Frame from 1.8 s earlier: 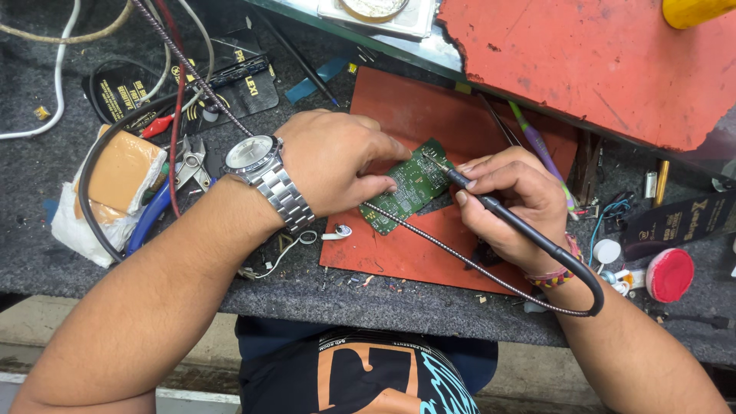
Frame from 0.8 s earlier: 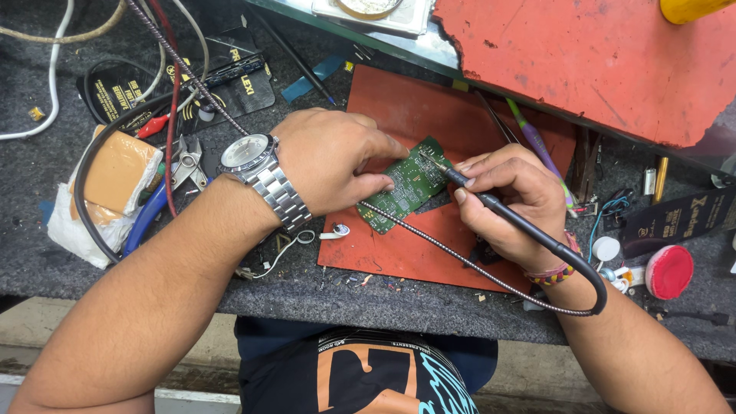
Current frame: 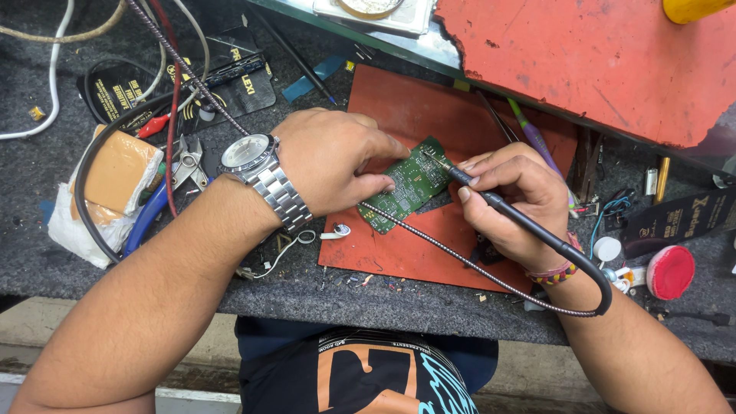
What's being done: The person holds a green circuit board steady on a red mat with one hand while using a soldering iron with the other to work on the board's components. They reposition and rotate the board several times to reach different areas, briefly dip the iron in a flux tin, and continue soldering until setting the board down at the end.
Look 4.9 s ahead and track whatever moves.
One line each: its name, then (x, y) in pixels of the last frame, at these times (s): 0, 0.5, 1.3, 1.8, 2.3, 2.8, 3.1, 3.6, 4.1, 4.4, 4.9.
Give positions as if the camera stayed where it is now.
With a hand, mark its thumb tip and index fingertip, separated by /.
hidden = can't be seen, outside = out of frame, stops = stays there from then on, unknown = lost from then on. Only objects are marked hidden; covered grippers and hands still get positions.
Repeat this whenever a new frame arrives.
black soldering iron: (509, 212) (509, 212) (512, 212) (511, 212) (494, 220) stops
right hand: (464, 192)/(478, 189) (462, 192)/(477, 189) (469, 188)/(483, 186) (467, 187)/(481, 186) (451, 206)/(464, 196) (450, 208)/(462, 199) (450, 209)/(462, 199) (453, 207)/(466, 200) (452, 208)/(463, 198) stops

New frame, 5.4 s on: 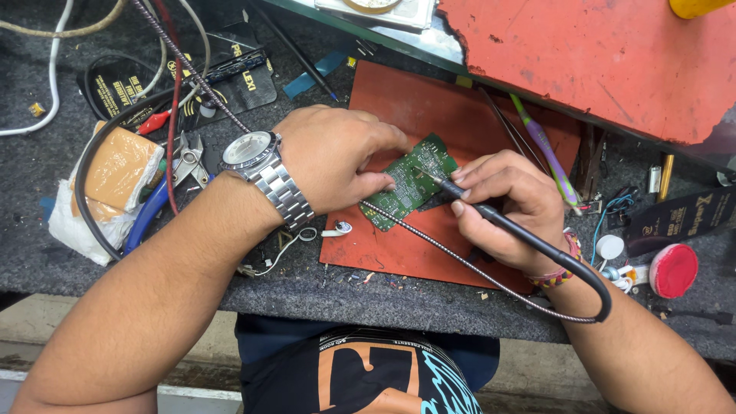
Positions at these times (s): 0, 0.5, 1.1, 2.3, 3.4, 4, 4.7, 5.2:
black soldering iron: (501, 221) (503, 224) (503, 225) (506, 220) (521, 222) (493, 247) (480, 258) (482, 258)
left hand: (387, 188)/(404, 147) (390, 186)/(406, 145) (387, 187)/(404, 147) (389, 186)/(404, 145) (389, 185)/(407, 145) (359, 206)/(405, 119) stops
right hand: (456, 207)/(468, 200) (458, 213)/(470, 207) (460, 214)/(473, 209) (463, 204)/(477, 201) (470, 203)/(485, 205) (447, 234)/(461, 226) (430, 254)/(439, 244) (431, 254)/(438, 245)

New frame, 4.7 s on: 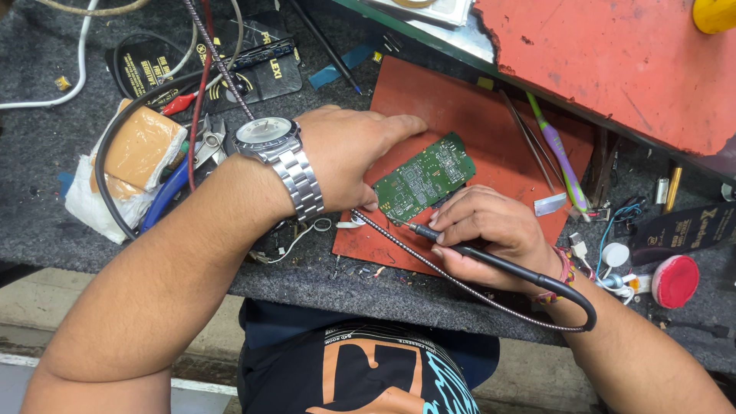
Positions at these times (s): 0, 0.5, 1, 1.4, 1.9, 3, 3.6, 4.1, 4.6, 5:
black soldering iron: (488, 259) (489, 259) (485, 258) (487, 258) (489, 260) (489, 260) (489, 261) (494, 249) (494, 240) (503, 244)
left hand: (370, 205)/(421, 117) (368, 206)/(419, 118) (369, 206)/(420, 117) (369, 207)/(419, 119) (368, 206)/(421, 119) (368, 209)/(421, 121) (369, 209)/(422, 119) (368, 207)/(421, 120) (366, 204)/(420, 144) (369, 204)/(420, 145)
right hand: (438, 253)/(447, 243) (438, 253)/(446, 243) (436, 253)/(444, 242) (438, 250)/(447, 241) (440, 252)/(450, 244) (442, 251)/(450, 245) (442, 254)/(450, 248) (446, 239)/(456, 230) (448, 227)/(457, 215) (459, 226)/(471, 220)

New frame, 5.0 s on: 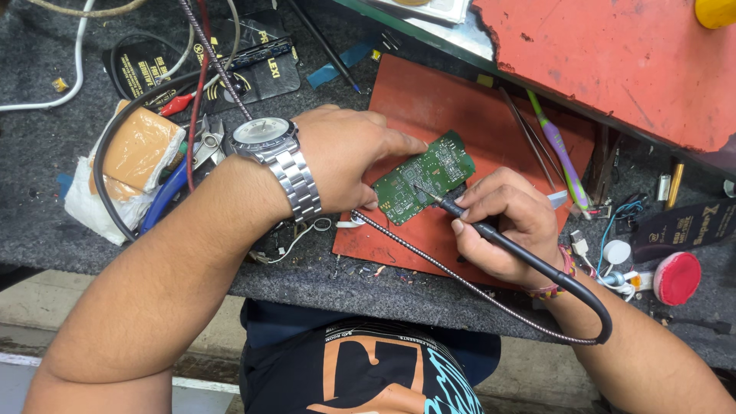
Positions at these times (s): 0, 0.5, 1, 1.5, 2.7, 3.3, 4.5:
black soldering iron: (504, 243) (501, 242) (505, 241) (504, 243) (504, 241) (496, 235) (470, 247)
right hand: (459, 224)/(471, 218) (454, 225)/(467, 220) (456, 220)/(470, 215) (453, 223)/(468, 218) (455, 223)/(467, 217) (447, 217)/(459, 212) (446, 219)/(462, 204)

